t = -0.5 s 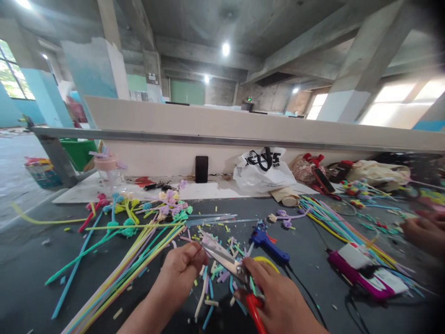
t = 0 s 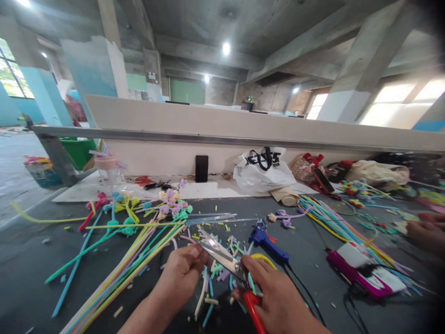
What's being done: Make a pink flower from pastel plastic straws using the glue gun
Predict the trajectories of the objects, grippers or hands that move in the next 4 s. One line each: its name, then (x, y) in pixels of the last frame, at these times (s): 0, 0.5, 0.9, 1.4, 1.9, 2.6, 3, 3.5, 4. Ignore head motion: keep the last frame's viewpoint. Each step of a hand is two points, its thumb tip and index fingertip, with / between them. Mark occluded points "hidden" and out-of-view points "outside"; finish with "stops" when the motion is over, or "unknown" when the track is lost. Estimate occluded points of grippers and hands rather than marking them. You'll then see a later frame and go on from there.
pink straw flower: (209, 243) (199, 240) (208, 266) (214, 280) (212, 273) (206, 284) (212, 295) (198, 237) (209, 247)
scissors with red and yellow handles: (238, 269) (250, 265) (246, 276) (246, 279) (251, 281) (243, 277) (247, 283) (243, 273) (241, 275)
left hand: (209, 256)/(209, 271) (196, 249)/(193, 265) (205, 265)/(197, 289) (211, 279)/(204, 300) (206, 276)/(200, 295) (198, 296)/(194, 306) (203, 307)/(200, 291) (199, 247)/(196, 248) (211, 255)/(207, 268)
right hand: (240, 289)/(238, 268) (251, 282)/(249, 262) (253, 296)/(244, 270) (251, 303)/(243, 270) (253, 298)/(247, 278) (249, 301)/(243, 280) (250, 305)/(248, 288) (241, 292)/(238, 271) (240, 300)/(235, 278)

